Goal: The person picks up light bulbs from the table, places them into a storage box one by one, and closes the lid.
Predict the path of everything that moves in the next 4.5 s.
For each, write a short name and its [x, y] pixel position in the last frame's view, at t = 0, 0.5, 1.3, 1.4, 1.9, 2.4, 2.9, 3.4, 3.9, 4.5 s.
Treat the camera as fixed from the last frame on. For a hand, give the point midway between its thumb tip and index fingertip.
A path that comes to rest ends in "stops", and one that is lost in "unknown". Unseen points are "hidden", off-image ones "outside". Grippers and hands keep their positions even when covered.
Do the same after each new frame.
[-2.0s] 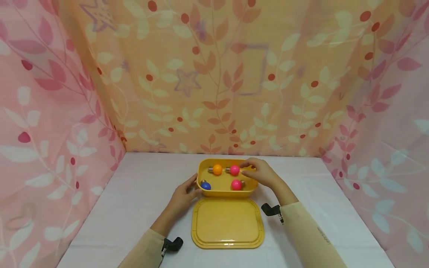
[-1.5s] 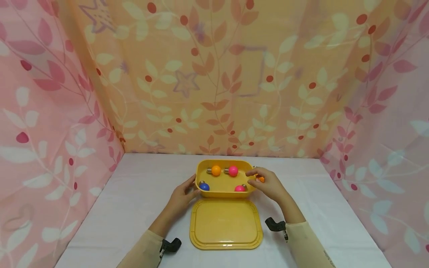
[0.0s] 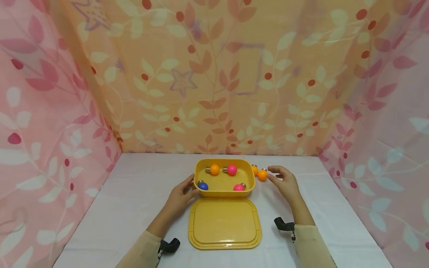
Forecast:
orange light bulb: [262, 175] [262, 175] [262, 175] [263, 174] [267, 173] [264, 170] [252, 169] [238, 169] [230, 171] [224, 177]
right hand: [267, 172] [266, 172] [263, 175] [263, 175] [267, 173] [264, 172] [254, 169] [241, 170] [232, 171] [227, 171]

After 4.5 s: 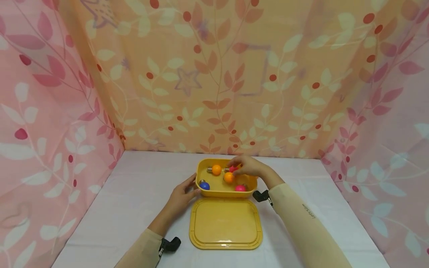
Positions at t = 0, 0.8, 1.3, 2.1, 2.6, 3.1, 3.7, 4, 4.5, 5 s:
orange light bulb: [229, 177] [217, 185] stops
orange light bulb: [257, 172] [257, 172] [257, 172] [257, 172] [257, 172] [258, 172] [261, 169] [263, 166] [259, 163] [253, 158]
right hand: [229, 171] [244, 164] [254, 162] [258, 169] [256, 172] [257, 173] [261, 170] [264, 167] [260, 163] [254, 159]

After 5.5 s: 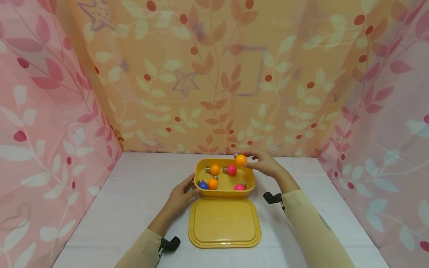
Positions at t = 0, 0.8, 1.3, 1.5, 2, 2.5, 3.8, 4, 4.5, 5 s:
orange light bulb: [241, 159] [229, 171] [228, 180] [230, 183] stops
left hand: [196, 183] [196, 183] [196, 183] [196, 182] [196, 183] [196, 183] [191, 200] [189, 206] [190, 216] [190, 221]
right hand: [241, 160] [229, 170] [228, 175] [230, 173] [238, 173] [250, 182] [265, 206] [264, 210] [262, 217] [260, 222]

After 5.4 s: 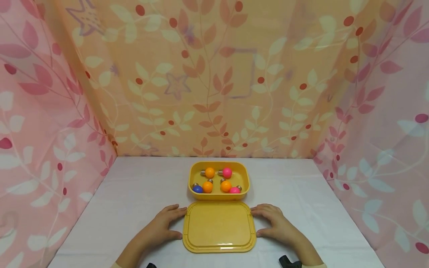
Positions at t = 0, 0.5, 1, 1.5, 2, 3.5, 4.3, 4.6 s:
yellow plastic box lid: [219, 227] [219, 227] [221, 224] [224, 215] [225, 209] [222, 198] [222, 180] [221, 177]
left hand: [184, 224] [184, 224] [184, 222] [186, 217] [186, 211] [183, 202] [188, 183] [189, 183]
right hand: [253, 225] [253, 226] [257, 221] [260, 211] [261, 208] [261, 201] [257, 184] [253, 183]

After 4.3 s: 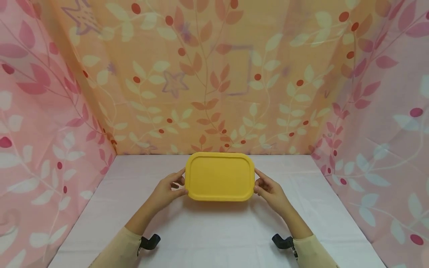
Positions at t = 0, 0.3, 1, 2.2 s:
right hand: [254, 180] [250, 179] [247, 178] [244, 180]

